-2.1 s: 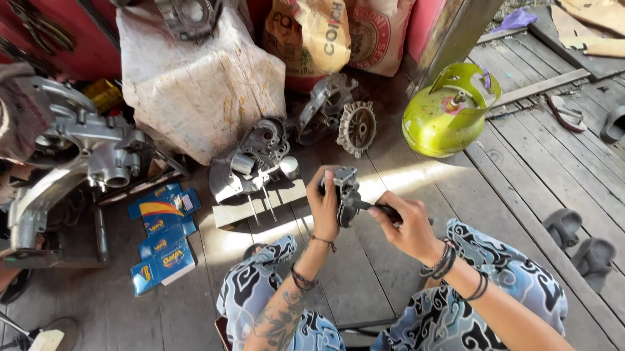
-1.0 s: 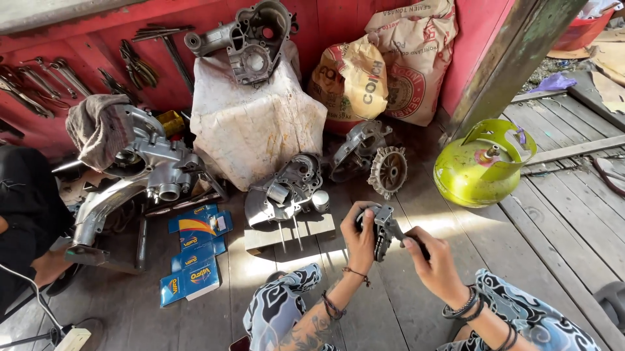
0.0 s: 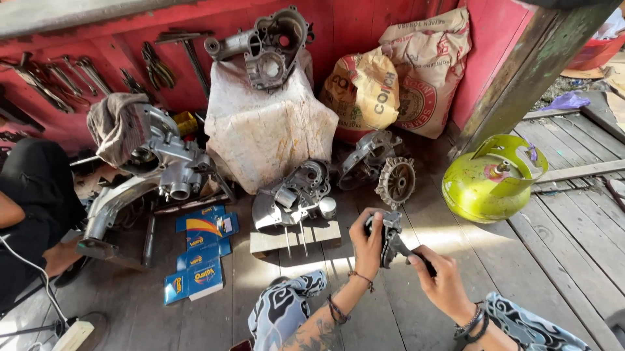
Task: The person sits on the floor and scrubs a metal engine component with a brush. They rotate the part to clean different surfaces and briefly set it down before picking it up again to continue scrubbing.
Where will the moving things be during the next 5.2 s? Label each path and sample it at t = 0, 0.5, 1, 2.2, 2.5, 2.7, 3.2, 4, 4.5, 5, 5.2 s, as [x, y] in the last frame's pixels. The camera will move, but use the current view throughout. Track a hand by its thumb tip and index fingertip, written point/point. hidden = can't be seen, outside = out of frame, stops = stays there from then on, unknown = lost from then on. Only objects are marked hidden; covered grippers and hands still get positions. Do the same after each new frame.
small metal engine component: [389, 238] [398, 246] [410, 257] [387, 240] stops
black-handled brush: [420, 259] [429, 264] [442, 258] [427, 266] [428, 256] [418, 266] [419, 267] [423, 260] [427, 259] [425, 262] [417, 271]
left hand: [382, 214]/[389, 223] [390, 219]/[396, 229] [405, 227]/[402, 245] [378, 211]/[388, 223] [383, 212]/[387, 230] [379, 210]/[382, 228] [380, 212]/[386, 223] stops
right hand: [413, 258]/[411, 263] [419, 260]/[418, 266] [423, 258]/[420, 256] [414, 262]/[417, 276] [411, 256]/[419, 273] [409, 259]/[412, 274] [408, 259]/[416, 275] [413, 258]/[416, 274] [415, 249]/[417, 274] [415, 253]/[413, 275] [408, 264]/[415, 281]

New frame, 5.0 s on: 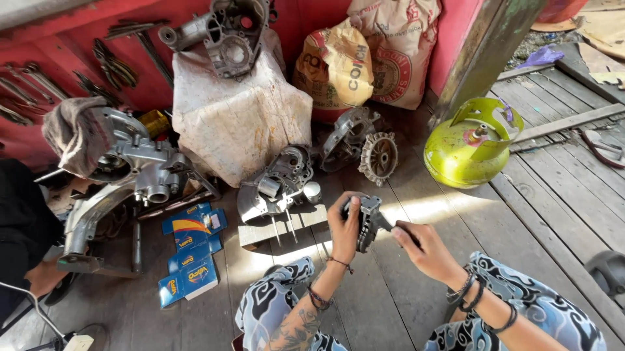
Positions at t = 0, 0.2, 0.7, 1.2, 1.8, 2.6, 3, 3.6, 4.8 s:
black-handled brush: [406, 236] [399, 245] [404, 238] [409, 233] [403, 244] [401, 243] [410, 235] [401, 239] [424, 225]
left hand: [356, 192]/[369, 199] [357, 195]/[367, 202] [355, 195]/[365, 203] [361, 197]/[369, 201] [366, 199]/[371, 198] [352, 193]/[365, 201] [359, 196]/[369, 200] [357, 196]/[369, 203] [372, 193]/[373, 194]
right hand: [395, 228]/[396, 250] [390, 240]/[398, 255] [395, 234]/[401, 251] [395, 232]/[405, 249] [391, 241]/[404, 255] [391, 237]/[396, 252] [394, 235]/[396, 249] [390, 238]/[394, 254] [405, 224]/[416, 232]

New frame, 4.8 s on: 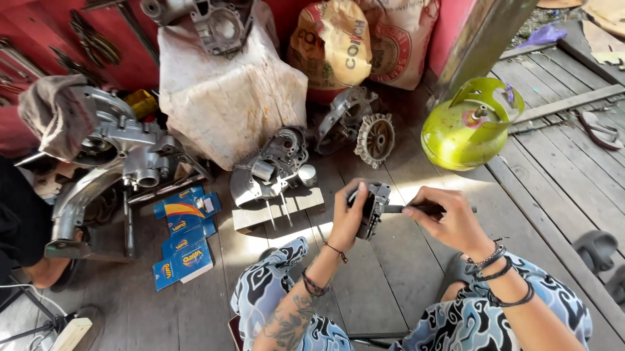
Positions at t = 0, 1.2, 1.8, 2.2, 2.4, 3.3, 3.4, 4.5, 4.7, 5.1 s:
small metal engine component: [372, 210] [366, 207] [369, 210] [370, 212] [369, 211] [369, 211] [368, 211] [359, 204] [363, 207] [363, 207]
black-handled brush: [422, 209] [417, 214] [423, 203] [415, 214] [416, 210] [424, 201] [414, 208] [400, 222] [405, 215] [409, 212]
left hand: [369, 176]/[369, 177] [355, 186]/[363, 185] [358, 181]/[375, 186] [358, 180]/[370, 196] [358, 179]/[367, 199] [356, 178]/[358, 202] [357, 178]/[357, 202] [343, 166]/[360, 180] [344, 169]/[363, 183] [340, 173]/[365, 184]
right hand: [403, 208]/[413, 216] [405, 214]/[414, 216] [405, 217]/[413, 208] [404, 220]/[407, 209] [399, 220]/[408, 212] [405, 215]/[409, 202] [405, 217]/[407, 203] [385, 216]/[389, 220] [386, 217]/[395, 219] [390, 215]/[399, 217]

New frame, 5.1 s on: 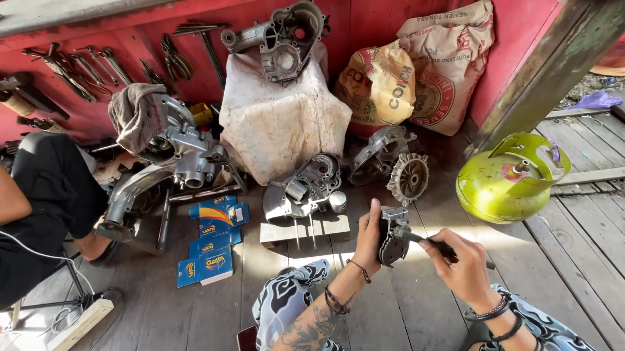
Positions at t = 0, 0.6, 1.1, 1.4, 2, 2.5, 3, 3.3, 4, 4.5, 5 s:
black-handled brush: [440, 248] [437, 248] [423, 257] [426, 262] [427, 259] [429, 260] [430, 261] [424, 268] [423, 271] [426, 263] [427, 265]
left hand: [377, 199]/[398, 214] [383, 203]/[393, 225] [374, 202]/[381, 221] [381, 206]/[376, 230] [390, 203]/[404, 217] [392, 199]/[393, 218] [376, 207]/[380, 227] [384, 203]/[400, 217] [378, 206]/[398, 217] [373, 208]/[398, 217] [373, 209]/[399, 219]
right hand: [420, 248]/[429, 252] [422, 251]/[425, 247] [412, 256]/[421, 259] [415, 258]/[423, 262] [418, 253]/[421, 261] [416, 255]/[420, 262] [411, 259]/[414, 267] [407, 267]/[411, 272] [409, 262]/[413, 269] [411, 260]/[420, 267] [410, 263]/[416, 270]

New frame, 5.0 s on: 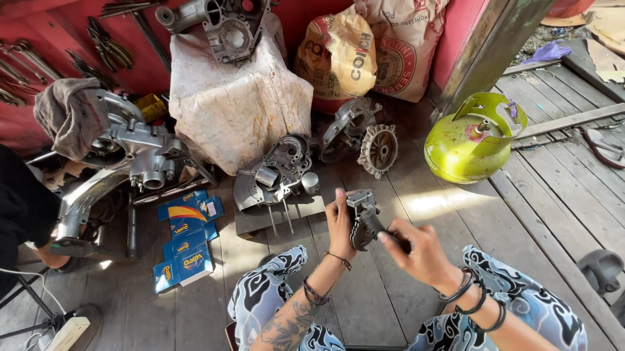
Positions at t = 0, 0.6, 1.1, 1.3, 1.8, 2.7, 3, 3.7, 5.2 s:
small metal engine component: [362, 219] [365, 219] [366, 221] [366, 222] [369, 223] [369, 220] [366, 221] [367, 222] [378, 227]
black-handled brush: [395, 239] [396, 243] [399, 235] [397, 239] [403, 234] [405, 234] [397, 242] [393, 256] [445, 209]
left hand: [339, 190]/[366, 196] [341, 188]/[368, 200] [346, 190]/[371, 199] [348, 190]/[374, 200] [351, 190]/[377, 200] [364, 181]/[376, 194] [357, 182]/[373, 199] [355, 183]/[376, 198] [372, 188]/[380, 219]
right hand: [379, 240]/[386, 246] [382, 242]/[390, 248] [382, 240]/[389, 244] [384, 238]/[393, 243] [385, 238]/[392, 242] [388, 236]/[394, 242] [384, 237]/[389, 243] [376, 251]/[382, 254] [408, 218]/[423, 211]

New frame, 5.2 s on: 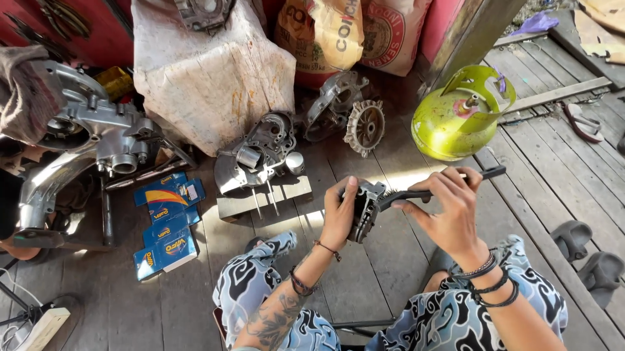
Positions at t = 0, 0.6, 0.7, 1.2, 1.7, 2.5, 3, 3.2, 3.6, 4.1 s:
small metal engine component: [364, 210] [366, 205] [368, 208] [367, 206] [367, 209] [371, 219] [369, 214] [369, 218] [363, 221] [369, 223]
black-handled brush: [434, 190] [429, 193] [424, 197] [414, 203] [421, 206] [434, 209] [433, 209] [434, 210] [460, 199] [447, 196]
left hand: [358, 170]/[367, 201] [357, 183]/[356, 190] [357, 185]/[354, 189] [354, 190]/[351, 190] [361, 190]/[354, 191] [372, 192]/[363, 197] [369, 188]/[359, 194] [369, 187]/[360, 197] [356, 181]/[355, 202] [357, 181]/[373, 188]
right hand: [395, 199]/[411, 192] [392, 196]/[409, 194] [391, 197]/[408, 196] [388, 198]/[404, 207] [393, 204]/[412, 210] [398, 210]/[420, 211] [399, 208]/[422, 211] [399, 208]/[421, 210] [427, 194]/[446, 198] [427, 193]/[432, 196]

